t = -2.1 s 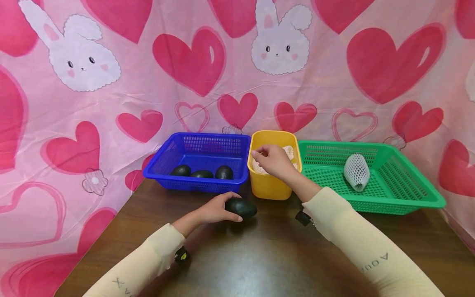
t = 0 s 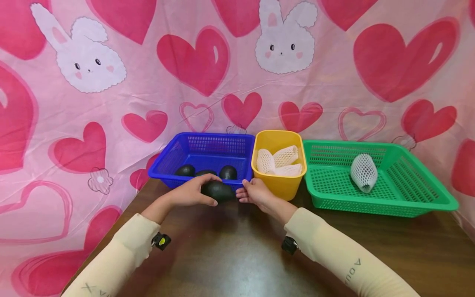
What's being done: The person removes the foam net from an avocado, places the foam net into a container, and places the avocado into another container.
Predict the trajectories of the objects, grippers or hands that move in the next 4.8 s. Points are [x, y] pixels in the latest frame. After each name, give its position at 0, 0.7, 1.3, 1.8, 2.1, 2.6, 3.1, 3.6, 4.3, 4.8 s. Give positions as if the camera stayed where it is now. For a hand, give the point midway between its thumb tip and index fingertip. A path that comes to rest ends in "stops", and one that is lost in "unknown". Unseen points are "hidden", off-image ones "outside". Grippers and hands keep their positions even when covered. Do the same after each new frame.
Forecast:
dark green avocado: [218, 191] [216, 155] [216, 157] [215, 161] [215, 164] [214, 165] [213, 166] [213, 165] [210, 161] [210, 161]
left hand: [220, 194] [214, 157] [214, 160] [215, 160] [215, 164] [214, 165] [211, 164] [210, 162] [217, 164] [223, 165]

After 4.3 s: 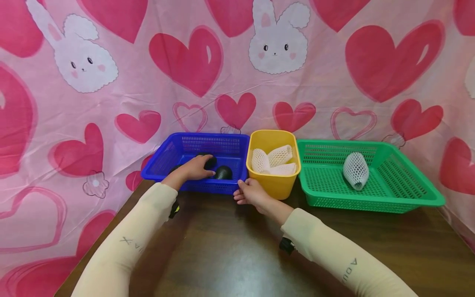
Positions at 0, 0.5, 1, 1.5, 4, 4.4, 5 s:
left hand: [212, 164] [218, 165] [232, 167] [249, 171] [311, 195] stops
right hand: [238, 186] [238, 188] [251, 189] [294, 175] unknown

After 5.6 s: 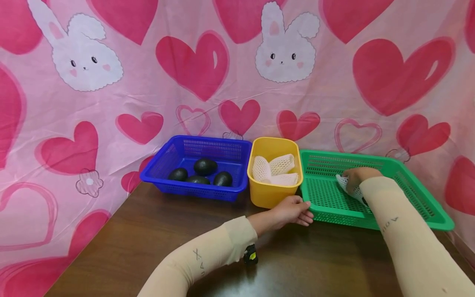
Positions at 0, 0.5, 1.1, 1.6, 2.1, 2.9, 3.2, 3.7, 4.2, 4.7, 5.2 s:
dark green avocado: [355, 186] [357, 179] [360, 170] [355, 169] [341, 186] [316, 205] [306, 211] [291, 222] [283, 231] [277, 235] [276, 234]
white foam net: [353, 187] [355, 181] [358, 171] [354, 169] [339, 186] [315, 205] [304, 211] [290, 221] [281, 231] [277, 235] [276, 234]
left hand: [312, 208] [311, 208] [311, 208] [310, 207] [306, 208] [281, 207] [274, 207] [264, 206] [256, 211] [253, 216] [255, 219]

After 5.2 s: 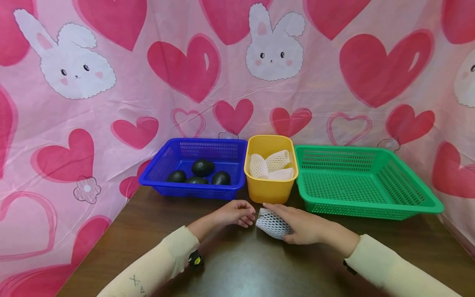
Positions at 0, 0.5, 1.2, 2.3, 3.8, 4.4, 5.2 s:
dark green avocado: [275, 225] [276, 224] [278, 225] [274, 222] [258, 215] [253, 215] [251, 215]
white foam net: [275, 225] [277, 224] [282, 225] [282, 224] [282, 217] [284, 186] [264, 158]
left hand: [255, 215] [260, 218] [266, 223] [268, 225] [259, 218] [254, 217] [252, 218]
right hand: [273, 224] [280, 224] [286, 228] [284, 232] [294, 221] [301, 188] [284, 160]

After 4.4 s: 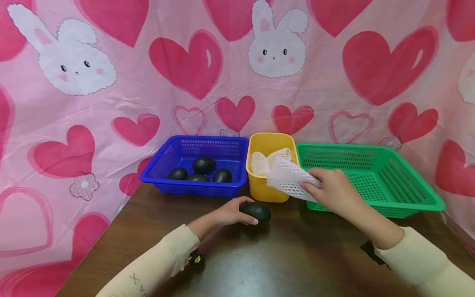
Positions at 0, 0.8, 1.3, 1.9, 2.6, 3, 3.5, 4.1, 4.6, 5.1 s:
dark green avocado: [255, 212] [253, 213] [253, 213] [249, 212] [245, 210] [242, 209] [230, 206] [221, 207] [217, 205] [212, 195]
white foam net: [293, 180] [273, 152] [266, 154] [267, 157] [274, 161] stops
left hand: [256, 214] [254, 216] [254, 216] [250, 214] [246, 213] [243, 212] [232, 209] [222, 210] [218, 208] [214, 194]
right hand: [304, 185] [287, 157] [274, 156] [265, 170] [269, 167] [263, 164] [240, 179] [238, 188] [237, 193] [233, 190]

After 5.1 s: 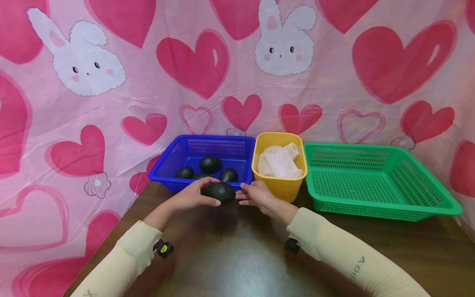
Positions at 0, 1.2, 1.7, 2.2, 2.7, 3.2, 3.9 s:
dark green avocado: [218, 194] [233, 160] [234, 160] [238, 163] [236, 169] [234, 168] [231, 169]
left hand: [219, 193] [234, 160] [234, 160] [239, 165] [237, 172] [234, 169] [230, 168]

